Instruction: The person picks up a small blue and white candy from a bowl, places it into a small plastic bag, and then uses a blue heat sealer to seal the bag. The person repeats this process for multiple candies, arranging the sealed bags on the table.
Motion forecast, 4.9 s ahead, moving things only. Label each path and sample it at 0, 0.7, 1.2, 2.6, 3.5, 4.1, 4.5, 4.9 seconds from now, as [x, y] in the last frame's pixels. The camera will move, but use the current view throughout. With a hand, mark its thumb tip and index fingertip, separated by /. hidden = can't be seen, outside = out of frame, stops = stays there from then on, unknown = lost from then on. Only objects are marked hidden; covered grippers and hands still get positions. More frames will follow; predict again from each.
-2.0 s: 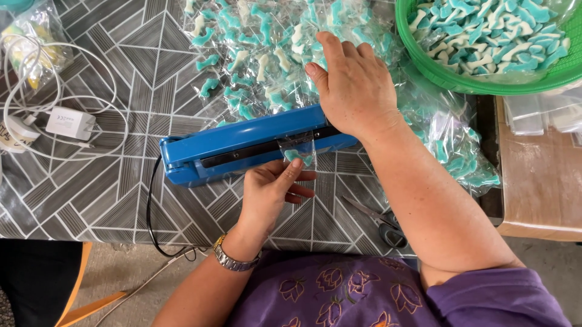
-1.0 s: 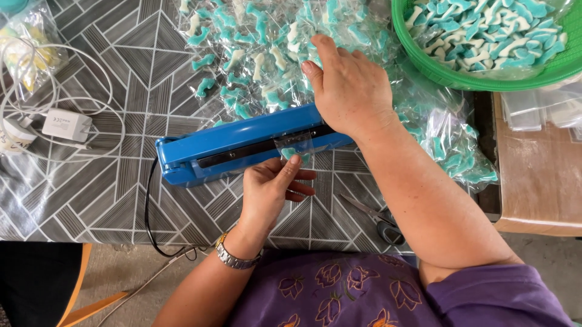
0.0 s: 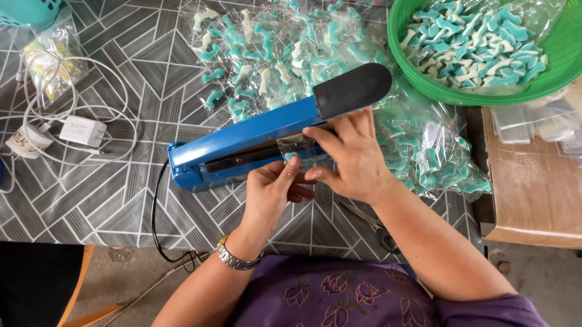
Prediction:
small clear plastic bag with candy: [296, 152] [295, 158] [294, 154] [294, 154] [299, 157] [313, 169] [330, 185] [332, 181]
left hand: [299, 158]/[304, 175] [301, 159]/[303, 187] [301, 159]/[307, 180] [295, 157]/[304, 172] [303, 178]/[299, 161] [321, 180]/[322, 157] [326, 163]/[330, 158] [331, 166]/[333, 163]
right hand: [305, 178]/[306, 130] [279, 185]/[284, 141] [291, 149]/[302, 140] [305, 129]/[310, 133] [318, 159]/[326, 142] [330, 206]/[342, 178] [330, 197]/[332, 177] [489, 71]/[528, 74]

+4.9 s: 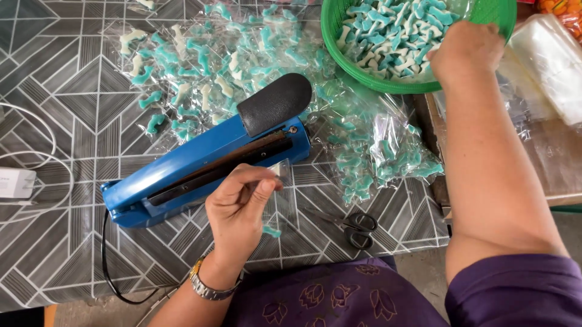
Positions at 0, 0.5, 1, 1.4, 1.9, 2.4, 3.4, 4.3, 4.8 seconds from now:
small clear plastic bag with candy: [276, 198] [283, 199] [292, 202] [290, 201] [286, 194] [293, 195] [280, 193] [286, 194] [288, 170]
blue and white candy: hidden [391, 69] [310, 163] [294, 171] [289, 187] [293, 204] [279, 199] [286, 205] [289, 202]
left hand: [272, 182]/[274, 178] [278, 169]/[287, 164] [291, 182]/[293, 160] [292, 184]/[293, 161] [295, 200]/[284, 150] [301, 222]/[282, 168] [288, 212]/[267, 177] [285, 199]/[280, 192] [280, 203]/[265, 180]
right hand: [424, 56]/[458, 55] [405, 65]/[409, 61] [321, 161]/[314, 139] [299, 169]/[303, 163] [299, 175]/[296, 174] [299, 204]/[295, 177] [289, 185]/[292, 183] [288, 194]/[288, 186] [292, 189]/[294, 166]

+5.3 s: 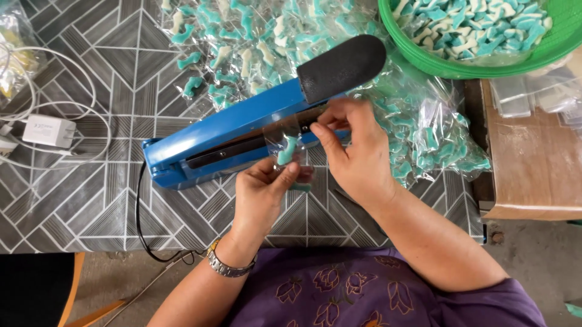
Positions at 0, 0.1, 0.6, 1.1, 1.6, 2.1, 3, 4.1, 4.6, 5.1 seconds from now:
blue heat sealer: [260, 124] [260, 124] [260, 124] [260, 124] [260, 124] [260, 124] [261, 129] [260, 136] stops
blue and white candy: [287, 150] [281, 145] [275, 151] [276, 149] [279, 141] stops
left hand: [312, 159]/[310, 164] [293, 151]/[298, 161] [282, 156]/[288, 174] [281, 154]/[289, 170] [281, 155]/[298, 153] [283, 158]/[289, 175] [284, 157]/[299, 155] [290, 159]/[297, 159] [288, 154]/[302, 156] [292, 156]/[303, 156]
right hand: [317, 126]/[330, 116] [295, 150]/[297, 136] [273, 190]/[263, 131] [265, 187]/[256, 123] [307, 141]/[304, 132] [280, 172]/[285, 120] [263, 49]/[325, 31] [299, 67]/[298, 48] [297, 67]/[301, 54] [297, 70]/[300, 64]

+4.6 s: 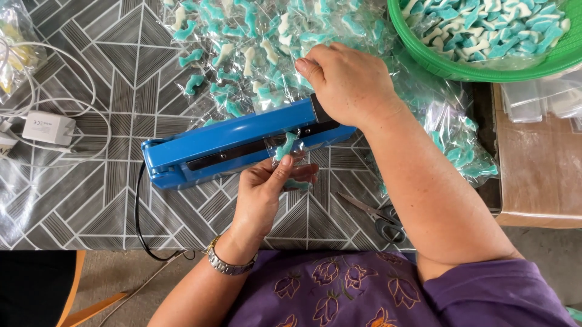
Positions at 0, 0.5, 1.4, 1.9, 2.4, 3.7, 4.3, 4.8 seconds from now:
left hand: [291, 158]/[305, 160] [295, 159]/[306, 159] [290, 157]/[302, 157] [290, 152]/[301, 162] [290, 151]/[296, 170] [294, 149]/[302, 165] [293, 156]/[307, 157] [292, 160]/[304, 161]
right hand: [302, 67]/[306, 53] [302, 70]/[305, 63] [311, 45]/[342, 71] [307, 167]/[308, 114] [275, 182]/[276, 128] [293, 127]/[303, 128] [294, 125]/[302, 123] [300, 136]/[288, 129]

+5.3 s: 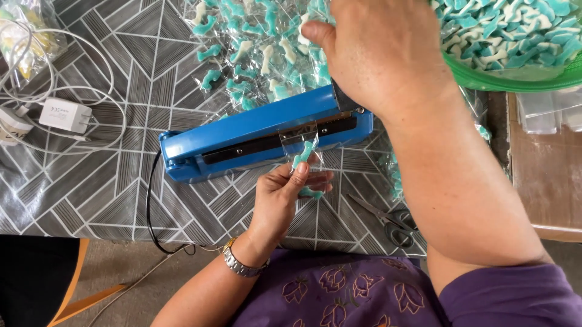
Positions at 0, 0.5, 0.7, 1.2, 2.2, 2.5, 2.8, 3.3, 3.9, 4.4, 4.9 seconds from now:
left hand: [306, 165]/[321, 161] [306, 166]/[321, 169] [309, 168]/[319, 159] [313, 171]/[318, 157] [317, 172]/[317, 155] [315, 171]/[316, 157] [312, 168]/[318, 157] [311, 170]/[316, 160] [311, 175]/[314, 166] [315, 167]/[318, 161] [315, 166]/[317, 160]
right hand: [309, 31]/outside [320, 54]/[329, 39] [323, 52]/[326, 48] [323, 56]/[329, 61] [322, 50]/[335, 63] [334, 24]/[349, 36] [409, 112]/[427, 20] [308, 181]/[312, 120] [283, 181]/[287, 124] [311, 129]/[335, 138] [313, 126]/[314, 118]

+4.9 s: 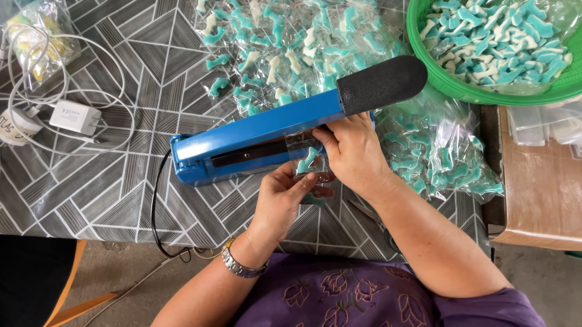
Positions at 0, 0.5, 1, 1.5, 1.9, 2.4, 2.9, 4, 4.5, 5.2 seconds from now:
small clear plastic bag with candy: [308, 165] [307, 165] [343, 172] [358, 179] [348, 190] [346, 187] [354, 191] [349, 181] [346, 176] [345, 176]
blue and white candy: [307, 161] [307, 162] [318, 176] [331, 191] [343, 206] [345, 194] [350, 197] hidden hidden hidden
blue and white candy: hidden hidden hidden hidden hidden [501, 80] [386, 159] [356, 173] [351, 177] [344, 178]
left hand: [318, 171]/[320, 165] [318, 167]/[323, 170] [355, 192]/[355, 170] [358, 172]/[362, 161] [351, 164]/[352, 159] [349, 167]/[358, 147] [360, 176]/[364, 149] [350, 195]/[344, 151] [350, 195]/[338, 154] [348, 191]/[338, 159]
right hand: [316, 133]/[317, 125] [313, 141]/[318, 134] [349, 203]/[373, 153] [491, 76]/[494, 70] [493, 73]/[504, 52] [500, 105]/[522, 72] [395, 158]/[384, 143] [362, 177]/[355, 162] [356, 184]/[359, 168] [363, 174]/[364, 173]

